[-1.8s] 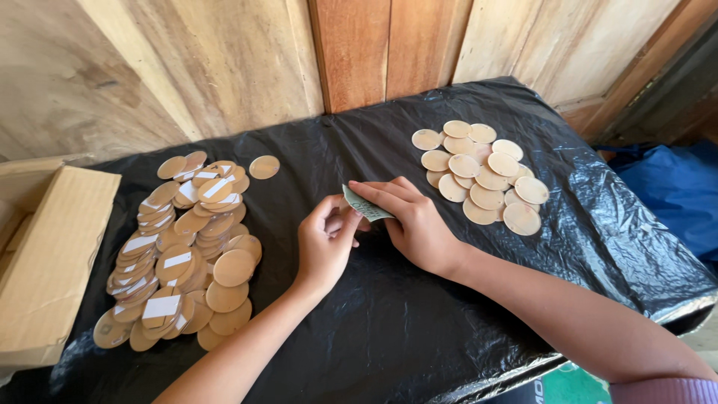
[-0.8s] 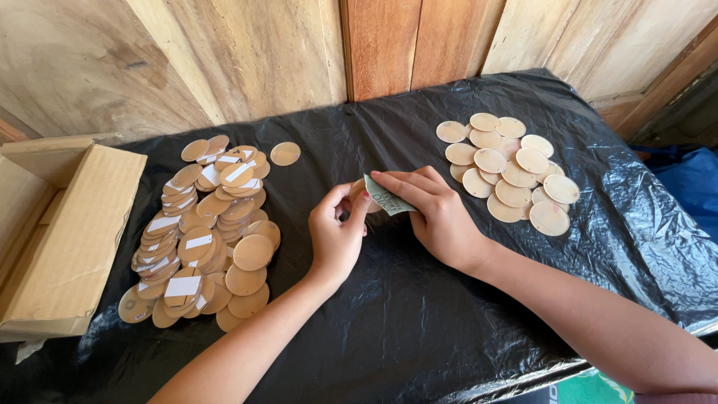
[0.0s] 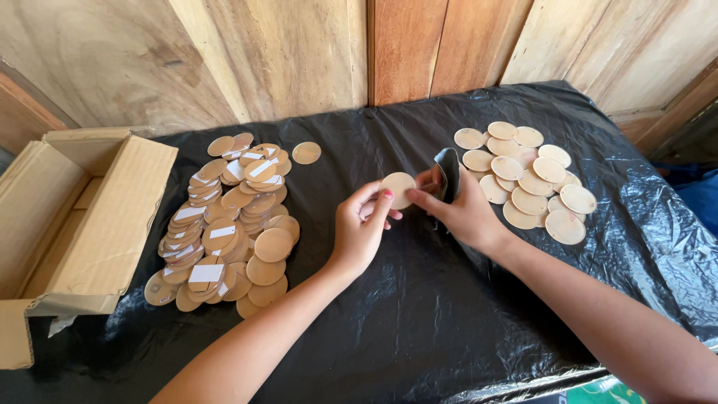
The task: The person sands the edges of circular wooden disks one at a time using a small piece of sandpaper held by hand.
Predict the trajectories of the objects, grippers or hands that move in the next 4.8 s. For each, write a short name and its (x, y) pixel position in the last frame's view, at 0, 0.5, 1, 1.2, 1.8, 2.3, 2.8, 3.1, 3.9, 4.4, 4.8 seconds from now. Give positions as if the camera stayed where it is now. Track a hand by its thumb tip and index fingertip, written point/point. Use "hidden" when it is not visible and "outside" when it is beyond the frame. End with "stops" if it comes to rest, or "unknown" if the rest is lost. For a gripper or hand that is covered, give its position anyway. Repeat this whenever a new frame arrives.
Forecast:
folded green sandpaper: (448, 172) (557, 110) (513, 117) (464, 149) (426, 193) (435, 175) (423, 190) (422, 192) (411, 197) stops
round wooden disk: (397, 190) (508, 134) (503, 137) (500, 139) (493, 143) stops
round wooden disk: (306, 153) (306, 153) (306, 153) (306, 153) (306, 153) (339, 174) (391, 195) (377, 184) (389, 196) (384, 191) (391, 196)
left hand: (388, 193)/(390, 183) (389, 195)/(392, 182) (402, 207)/(405, 195) (410, 223)/(414, 211) (337, 176)/(320, 165) (346, 175)/(340, 159) (401, 195)/(384, 186) (386, 193)/(366, 176) (402, 206)/(381, 184) (388, 198)/(370, 180) (392, 199)/(378, 179)
right hand: (410, 193)/(434, 185) (522, 129)/(548, 118) (485, 134)/(518, 123) (449, 157)/(461, 148) (429, 199)/(414, 177) (427, 182)/(421, 160) (419, 189)/(416, 174) (418, 194)/(401, 175) (422, 208)/(398, 174) stops

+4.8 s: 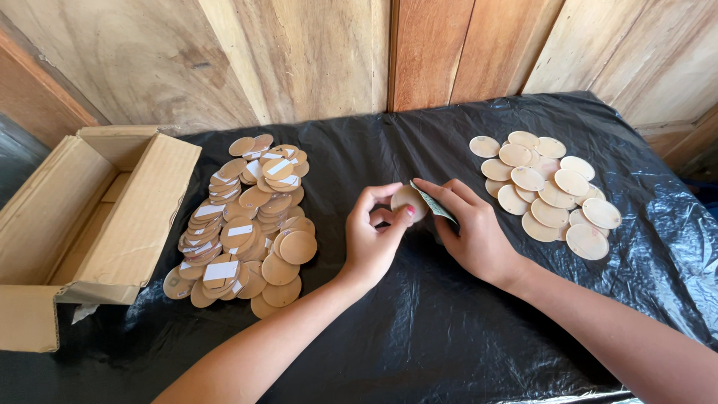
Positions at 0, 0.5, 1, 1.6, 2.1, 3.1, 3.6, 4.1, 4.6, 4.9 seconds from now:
folded green sandpaper: (433, 203) (432, 207) (428, 210) (423, 211) (423, 213) (439, 208) (429, 204) stops
round wooden disk: (408, 204) (398, 199) (398, 200) (411, 221) (402, 216) (409, 201) (409, 204) (410, 210) (398, 198) (414, 214)
left hand: (409, 207)/(396, 186) (400, 200)/(384, 183) (396, 197)/(387, 186) (417, 210)/(404, 197) (404, 203)/(379, 192) (409, 204)/(397, 192) (408, 208)/(406, 198) (412, 209)/(411, 198) (400, 201)/(396, 193) (418, 211)/(415, 202)
right hand: (438, 213)/(416, 182) (440, 218)/(415, 184) (439, 218)/(412, 186) (437, 221)/(409, 191) (436, 219)/(407, 192) (424, 209)/(426, 194) (443, 213)/(420, 189) (445, 213)/(416, 189) (453, 220)/(414, 185) (450, 220)/(415, 185)

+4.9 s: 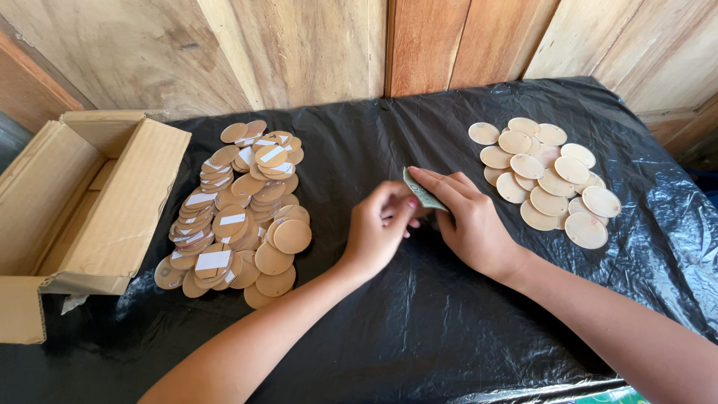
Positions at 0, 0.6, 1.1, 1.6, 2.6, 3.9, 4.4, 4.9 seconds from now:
round wooden disk: (412, 202) (395, 190) (387, 186) (390, 189) (385, 177) (392, 183) (391, 185) (386, 187)
left hand: (416, 200)/(413, 190) (403, 194)/(398, 184) (389, 183)/(388, 182) (395, 186)/(394, 186) (385, 184)/(379, 171) (391, 184)/(394, 180) (391, 187)/(393, 178) (383, 184)/(380, 170)

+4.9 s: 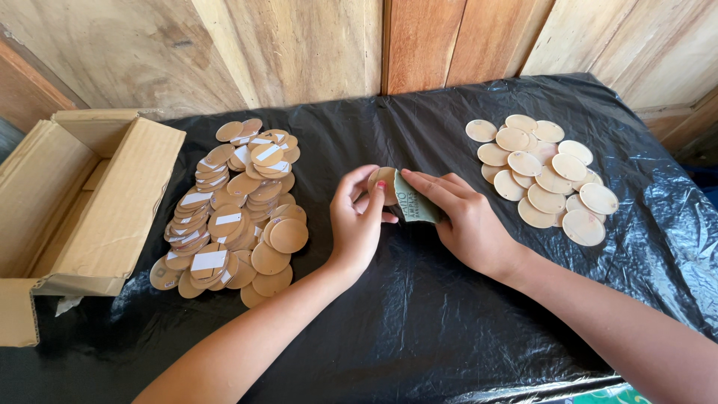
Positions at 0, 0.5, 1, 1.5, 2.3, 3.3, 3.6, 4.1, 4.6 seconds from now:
round wooden disk: (384, 185) (381, 187) (384, 191) (407, 210) (376, 189) (387, 182) (411, 200) (395, 200) (410, 209)
left hand: (380, 182)/(377, 168) (380, 183)/(355, 173) (385, 185)/(360, 176) (408, 200)/(376, 180) (377, 177)/(364, 177) (386, 183)/(370, 169) (412, 194)/(396, 181) (406, 196)/(380, 175) (412, 203)/(387, 180)

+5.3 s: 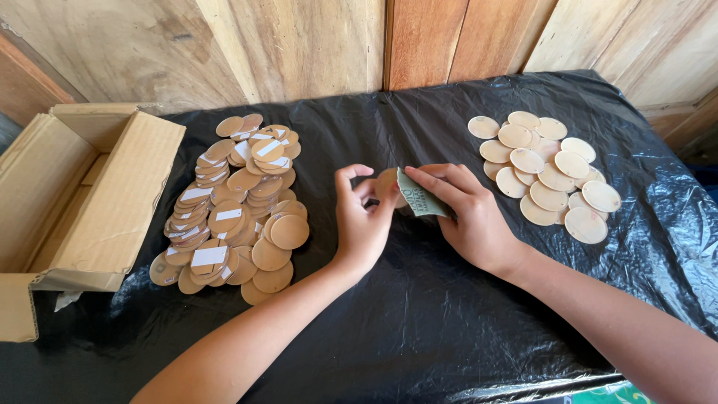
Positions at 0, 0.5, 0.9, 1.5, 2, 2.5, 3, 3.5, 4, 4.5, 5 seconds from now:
folded green sandpaper: (420, 195) (419, 196) (417, 196) (422, 196) (421, 195) (414, 199) (447, 173) (577, 106) (555, 110) (480, 144) (468, 152)
round wooden disk: (392, 187) (388, 186) (398, 196) (386, 183) (388, 186) (379, 182) (420, 185) (557, 135) (515, 135) stops
round wooden disk: (267, 149) (267, 149) (267, 149) (267, 149) (267, 149) (267, 149) (267, 149) (267, 149) (267, 149) (268, 140) (334, 132)
left hand: (396, 185)/(370, 172) (389, 183)/(365, 174) (405, 191)/(374, 174) (393, 182)/(359, 171) (401, 186)/(364, 171) (383, 178)/(347, 169) (412, 185)/(414, 185) (393, 178)/(403, 186) (406, 187)/(407, 181) (283, 148)/(258, 129) (317, 126)/(329, 126)
right hand: (442, 199)/(407, 173) (440, 198)/(407, 171) (441, 201)/(406, 175) (443, 196)/(408, 174) (442, 195)/(410, 177) (444, 201)/(405, 176) (412, 197)/(428, 170) (563, 118)/(579, 121) (549, 121)/(560, 126) (468, 148)/(479, 132) (444, 161)/(462, 134)

